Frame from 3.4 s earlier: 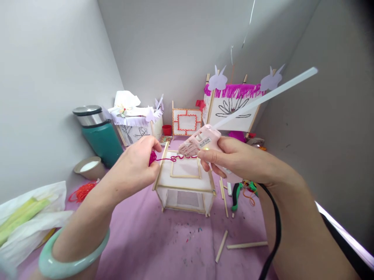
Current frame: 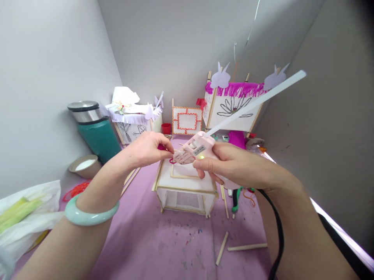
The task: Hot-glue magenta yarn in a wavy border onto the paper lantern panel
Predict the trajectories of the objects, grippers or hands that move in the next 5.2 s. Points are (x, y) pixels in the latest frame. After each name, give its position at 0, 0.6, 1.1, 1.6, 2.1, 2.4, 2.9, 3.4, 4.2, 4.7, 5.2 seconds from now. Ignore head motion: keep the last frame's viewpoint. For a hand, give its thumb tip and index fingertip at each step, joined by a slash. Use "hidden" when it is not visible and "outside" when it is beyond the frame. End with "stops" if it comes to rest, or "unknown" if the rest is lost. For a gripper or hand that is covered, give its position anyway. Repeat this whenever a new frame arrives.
ball of magenta yarn: (162, 147) (159, 148) (153, 154) (152, 163) (152, 161) (155, 159) (157, 157) (158, 155) (154, 160) (155, 159) (148, 166)
left hand: (171, 154)/(174, 157) (171, 152)/(169, 155) (168, 158)/(168, 160) (168, 167)/(168, 170) (167, 164)/(167, 169) (168, 162)/(169, 166) (169, 160)/(169, 163) (170, 158)/(169, 161) (169, 162)/(169, 166) (170, 163)/(169, 166) (168, 158)/(166, 157)
right hand: (192, 162)/(205, 178) (191, 164)/(204, 179) (198, 163)/(211, 178) (196, 162)/(206, 179) (193, 164)/(204, 179) (192, 165)/(204, 181) (190, 166)/(211, 182) (192, 167)/(212, 184) (193, 162)/(210, 181) (191, 167)/(207, 181) (191, 166)/(206, 180)

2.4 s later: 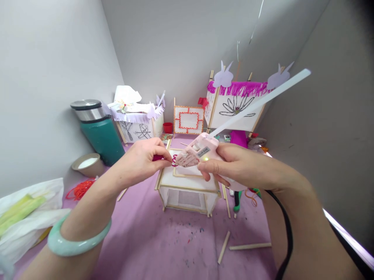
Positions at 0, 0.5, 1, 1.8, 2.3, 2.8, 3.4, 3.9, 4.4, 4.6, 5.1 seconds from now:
ball of magenta yarn: (157, 158) (160, 156) (161, 153) (157, 158) (157, 158) (151, 165) (141, 183) (119, 218) stops
strand of magenta yarn: (174, 162) (174, 162) (174, 159) (174, 162) (174, 162) (173, 164) (165, 168) (169, 162) (167, 164) stops
left hand: (171, 161)/(172, 164) (171, 159)/(172, 162) (173, 156)/(172, 160) (172, 161)/(172, 165) (173, 161)/(172, 165) (171, 157)/(168, 156) (161, 172)/(159, 171) (167, 154)/(168, 155) (159, 162)/(160, 164) stops
right hand: (195, 163)/(207, 180) (194, 164)/(214, 180) (195, 165)/(216, 182) (197, 160)/(213, 179) (195, 165)/(210, 180) (195, 164)/(209, 179) (194, 166)/(211, 182) (194, 166)/(213, 183) (197, 165)/(215, 182) stops

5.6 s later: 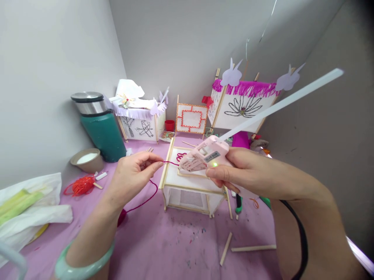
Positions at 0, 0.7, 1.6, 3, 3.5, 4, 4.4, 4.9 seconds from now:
pink hot glue gun: (213, 156) (215, 158) (219, 148) (217, 154) (217, 153) (220, 148) (216, 153) (214, 153)
strand of magenta yarn: (171, 163) (171, 162) (175, 166) (181, 166) stops
left hand: (163, 163)/(163, 163) (164, 162)/(162, 164) (164, 166)/(169, 167) (171, 164)/(175, 168) (173, 165)/(176, 172) (173, 167)/(176, 174) (173, 166)/(177, 172) (172, 166)/(175, 171)
right hand: (204, 169)/(227, 189) (206, 173)/(226, 192) (212, 161)/(224, 179) (207, 169)/(234, 186) (208, 169)/(228, 185) (211, 159)/(221, 180) (206, 167)/(221, 183) (204, 167)/(233, 185)

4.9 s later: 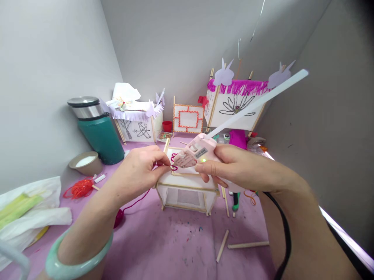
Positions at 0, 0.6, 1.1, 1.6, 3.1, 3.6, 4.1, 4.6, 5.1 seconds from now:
pink hot glue gun: (202, 152) (201, 152) (207, 149) (203, 152) (204, 158) (205, 156) (206, 160) (210, 153) (213, 153)
strand of magenta yarn: (174, 166) (174, 167) (173, 165) (174, 167) (163, 172) (162, 167) (163, 171) (166, 173) (172, 168)
left hand: (165, 166)/(169, 171) (166, 167)/(166, 169) (165, 167)/(167, 169) (168, 165)/(166, 166) (151, 179)/(155, 180) (151, 168)/(153, 163) (152, 169)/(151, 169) (157, 167)/(158, 169) (167, 163)/(170, 167)
right hand: (193, 165)/(221, 182) (192, 166)/(212, 184) (197, 165)/(210, 181) (194, 166)/(215, 183) (196, 174)/(222, 193) (196, 172)/(216, 191) (198, 175)/(225, 194) (200, 168)/(222, 187) (203, 171)/(231, 191)

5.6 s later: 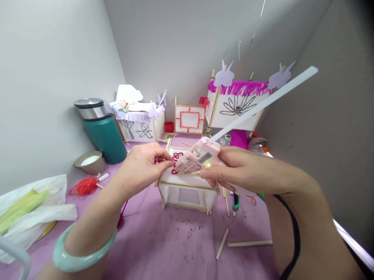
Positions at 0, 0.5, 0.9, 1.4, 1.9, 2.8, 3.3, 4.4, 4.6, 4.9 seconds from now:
left hand: (170, 162)/(174, 165) (167, 161)/(171, 163) (167, 163)/(171, 165) (164, 162)/(168, 164) (165, 162)/(170, 164) (163, 164)/(167, 166) (163, 163)/(168, 165) (175, 169)/(170, 169) stops
right hand: (198, 171)/(218, 189) (198, 170)/(219, 188) (198, 172)/(218, 188) (200, 171)/(227, 188) (201, 174)/(222, 188) (199, 171)/(224, 187) (199, 173)/(225, 188) (199, 172)/(221, 188) (200, 172)/(223, 187) (204, 170)/(227, 189)

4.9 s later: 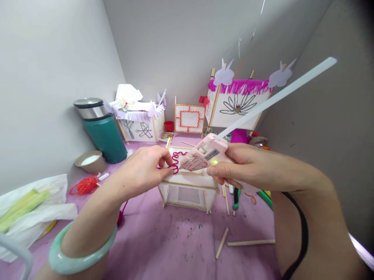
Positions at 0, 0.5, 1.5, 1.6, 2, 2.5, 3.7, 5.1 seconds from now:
pink hot glue gun: (212, 153) (205, 156) (210, 156) (211, 154) (213, 155) (212, 156) (210, 157) (217, 153)
strand of magenta yarn: (175, 166) (173, 167) (175, 167) (175, 167) (169, 168) (163, 170) (172, 175) (182, 179)
left hand: (175, 168)/(172, 169) (170, 167)/(167, 168) (167, 167)/(167, 172) (166, 166)/(167, 171) (165, 166)/(162, 162) (154, 189)/(159, 177) (163, 189)/(172, 182) (178, 202)/(193, 197)
right hand: (203, 169)/(226, 187) (198, 171)/(219, 187) (203, 170)/(223, 184) (203, 169)/(224, 184) (205, 171)/(230, 188) (204, 171)/(228, 189) (205, 173)/(227, 185) (211, 168)/(235, 183)

